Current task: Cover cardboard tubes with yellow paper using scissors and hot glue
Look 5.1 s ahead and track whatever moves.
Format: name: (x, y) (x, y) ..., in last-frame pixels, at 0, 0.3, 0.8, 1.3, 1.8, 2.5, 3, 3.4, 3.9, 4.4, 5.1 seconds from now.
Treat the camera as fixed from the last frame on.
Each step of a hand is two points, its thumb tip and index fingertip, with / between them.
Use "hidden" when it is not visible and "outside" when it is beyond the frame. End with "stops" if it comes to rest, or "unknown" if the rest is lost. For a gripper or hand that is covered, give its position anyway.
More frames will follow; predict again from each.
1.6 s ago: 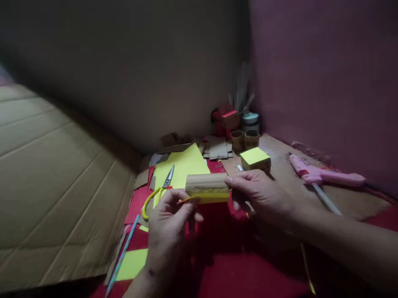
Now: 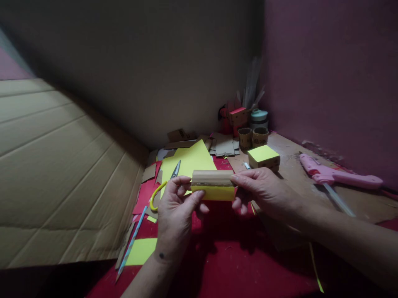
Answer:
left hand: (205, 190)/(191, 181) (205, 190)/(190, 181) (206, 190)/(190, 182) (208, 192)/(192, 182) (211, 191)/(210, 184) (208, 189)/(208, 182) (202, 186)/(210, 183) (212, 189)/(212, 185) (212, 189)/(210, 183) stops
right hand: (228, 176)/(227, 190) (228, 178)/(222, 188) (224, 192)/(219, 184) (224, 188)/(228, 189) (222, 187)/(224, 188) (215, 189)/(208, 178) (217, 185)/(210, 172) (213, 194)/(202, 179) (219, 185)/(207, 184) (219, 182)/(212, 172) (220, 183)/(210, 172)

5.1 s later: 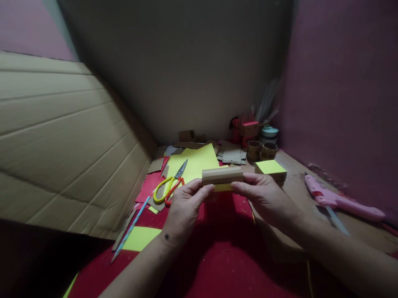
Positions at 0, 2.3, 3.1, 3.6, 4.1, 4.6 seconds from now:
cardboard tube with yellow paper wrap: (223, 177) (232, 211) (230, 203) stops
left hand: (216, 185)/(218, 183) (229, 206)/(227, 204) (226, 198)/(227, 189) (227, 197)/(226, 186) (228, 204)/(229, 189) (225, 202)/(218, 182)
right hand: (231, 183)/(223, 172) (234, 198)/(237, 196) (229, 204)/(219, 193) (231, 199)/(221, 191) (232, 201)/(224, 187) (231, 201)/(224, 185)

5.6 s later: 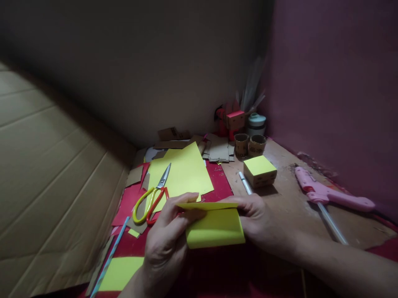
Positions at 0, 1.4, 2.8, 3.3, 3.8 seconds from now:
cardboard tube with yellow paper wrap: (215, 226) (216, 237) (218, 231) (220, 225) (224, 247)
left hand: (201, 228)/(205, 215) (187, 226)/(209, 224) (199, 226)/(205, 219) (164, 210)/(169, 201) (156, 207)/(152, 203)
right hand: (218, 223)/(204, 210) (232, 220)/(214, 192) (223, 223)/(206, 214) (221, 224)/(208, 204) (222, 241)/(204, 213)

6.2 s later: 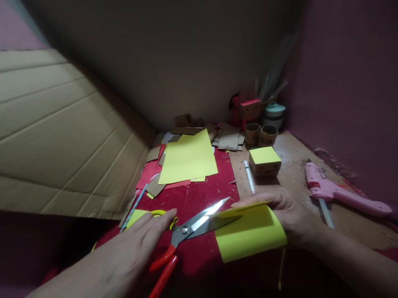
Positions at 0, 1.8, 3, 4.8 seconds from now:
cardboard tube with yellow paper wrap: (250, 233) (247, 230) (240, 237) (204, 216)
scissors with yellow and red handles: (183, 232) (184, 229) (191, 230) (163, 169)
left hand: (147, 255)/(164, 219) (147, 253)/(169, 215) (155, 250)/(173, 218) (163, 187)/(165, 179)
right hand: (245, 217)/(235, 207) (245, 222)/(226, 195) (240, 229)/(221, 205) (201, 209)/(195, 195)

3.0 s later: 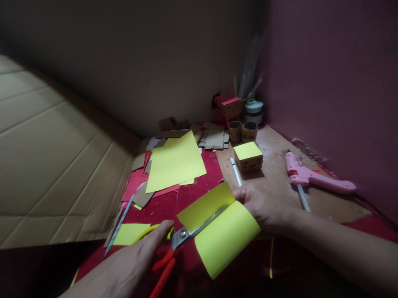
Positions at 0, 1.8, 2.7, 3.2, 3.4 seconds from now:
cardboard tube with yellow paper wrap: (226, 236) (192, 220) (216, 204) (212, 202) (212, 201)
scissors with yellow and red handles: (182, 237) (148, 177) (161, 177) stops
left hand: (145, 265)/(162, 227) (150, 196)/(152, 188) (197, 200)/(190, 211) (199, 204)/(203, 202) (200, 201)/(201, 202)
right hand: (226, 228)/(207, 207) (188, 214)/(182, 200) (226, 199)/(208, 200) (222, 201)/(206, 196) (220, 200)/(206, 193)

